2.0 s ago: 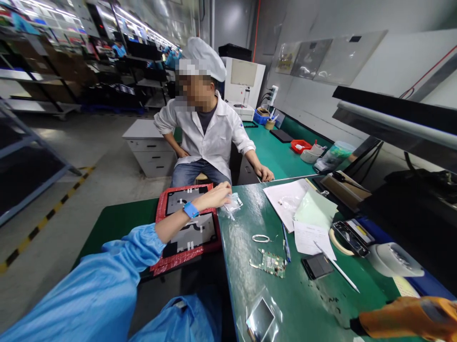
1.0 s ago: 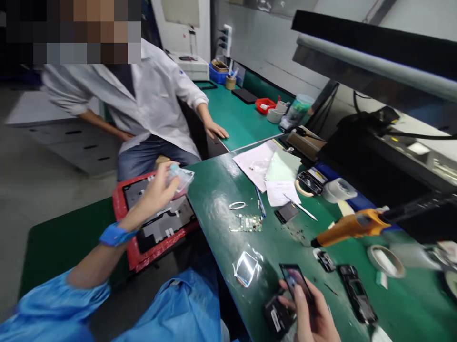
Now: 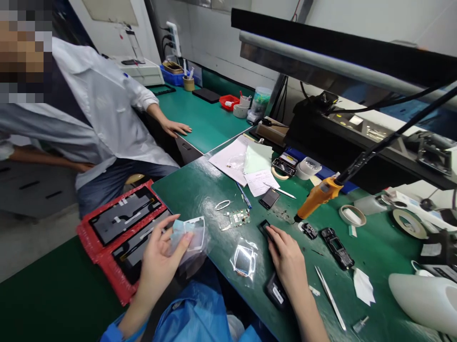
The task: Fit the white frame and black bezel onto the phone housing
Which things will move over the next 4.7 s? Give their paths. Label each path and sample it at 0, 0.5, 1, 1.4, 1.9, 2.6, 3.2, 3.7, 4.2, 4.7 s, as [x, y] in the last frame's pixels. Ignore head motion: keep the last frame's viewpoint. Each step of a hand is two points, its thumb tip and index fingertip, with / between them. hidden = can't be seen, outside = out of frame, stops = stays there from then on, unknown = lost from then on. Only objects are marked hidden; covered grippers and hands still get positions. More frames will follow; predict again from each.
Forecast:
clear plastic film with white frame: [191, 237] [213, 239] [219, 253] [211, 262] [224, 267] [216, 258] [223, 264] [240, 266] [232, 273] [229, 260]
left hand: [192, 231]/[175, 218] [216, 233]/[198, 217] [213, 243]/[211, 229] [207, 239]/[212, 232] [208, 223]/[201, 220] [217, 243]/[222, 242] [221, 253]/[224, 255] [234, 277]/[230, 260] [230, 274]/[222, 275] [224, 263]/[229, 264]
right hand: [270, 238]/[262, 228] [241, 257]/[241, 236] [231, 260]/[227, 247] [226, 257]/[227, 249] [224, 266]/[229, 258] [221, 251]/[223, 244] [220, 260]/[217, 250] [240, 252]/[234, 250] [237, 266]/[239, 264] [232, 268]/[225, 269]

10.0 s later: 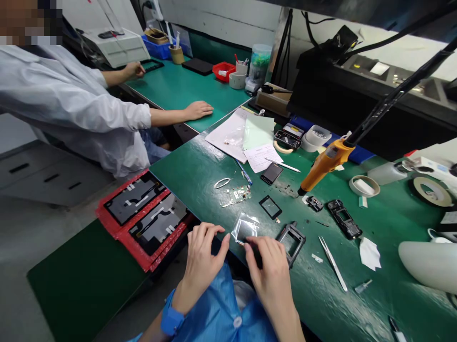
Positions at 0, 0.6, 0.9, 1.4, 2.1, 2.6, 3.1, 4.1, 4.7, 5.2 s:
black bezel with glass: [270, 207] [270, 207] [270, 207] [270, 207] [270, 207] [270, 206] [263, 228] [232, 279] [216, 283] [218, 280]
black phone housing with white label: [290, 243] [290, 243] [290, 243] [285, 251] [287, 253] [280, 256] stops
small LCD screen in clear wrap: [246, 230] [246, 230] [246, 230] [243, 239] [222, 222] [219, 221] stops
left hand: [222, 234]/[223, 233] [230, 227]/[230, 233] [231, 229]/[231, 234] [239, 237]/[233, 230] [219, 221]/[210, 205] [213, 221]/[209, 212] [245, 238]/[249, 213] [221, 271]/[256, 273] [211, 281]/[232, 282] [218, 274]/[235, 275]
right hand: [249, 245]/[245, 245] [270, 267]/[266, 260] [273, 268]/[288, 250] [273, 267]/[291, 249] [277, 234]/[285, 221] [273, 214]/[273, 201] [269, 239]/[263, 230] [255, 264]/[250, 261] [227, 260]/[233, 269] [231, 258]/[233, 265]

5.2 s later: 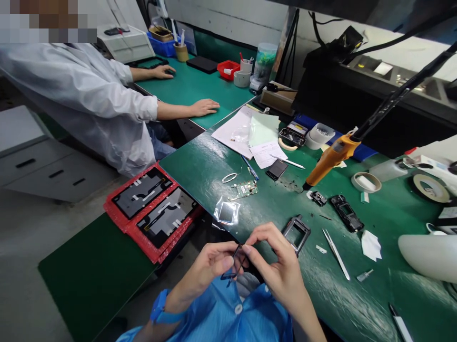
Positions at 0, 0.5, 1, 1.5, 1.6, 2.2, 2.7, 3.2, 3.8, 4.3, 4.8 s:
black bezel with glass: [234, 262] [234, 245] [235, 247] [245, 242] [251, 250] [262, 265] [327, 267] [334, 264] [341, 261] [332, 255] [307, 267]
black phone housing with white label: [295, 236] [295, 236] [295, 236] [295, 236] [295, 236] [295, 236] [295, 236] [291, 236] [291, 241] [288, 239] [284, 238]
left hand: [235, 257]/[248, 260] [233, 237]/[244, 235] [232, 241]/[245, 238] [248, 250]/[246, 219] [254, 257]/[255, 224] [259, 269]/[272, 237] [254, 212]/[236, 187] [293, 257]/[282, 220] [277, 250]/[287, 223] [281, 243]/[287, 237] [287, 260]/[277, 265]
right hand: [245, 243]/[247, 250] [240, 253]/[240, 262] [238, 244]/[252, 246] [264, 260]/[276, 227] [263, 266]/[274, 228] [266, 277]/[259, 250] [335, 283]/[338, 257] unknown

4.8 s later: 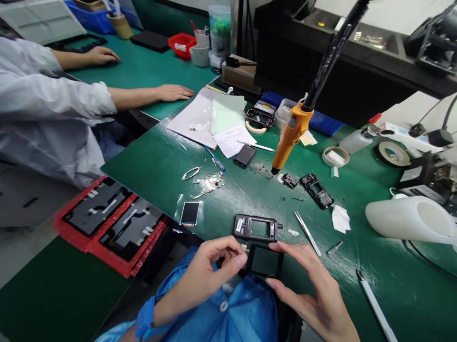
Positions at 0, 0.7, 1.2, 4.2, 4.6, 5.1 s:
black bezel with glass: [265, 261] [259, 268] [255, 264] [270, 237] [274, 234] [263, 233]
left hand: [249, 255]/[243, 260] [247, 261]/[240, 269] [244, 257]/[240, 264] [138, 161]/[138, 167] [169, 183]/[165, 175] [243, 232]/[244, 200]
right hand: [274, 277]/[275, 245] [267, 282]/[269, 246] [264, 276]/[267, 242] [272, 251]/[287, 221] [281, 242]/[286, 209] [273, 239]/[261, 203]

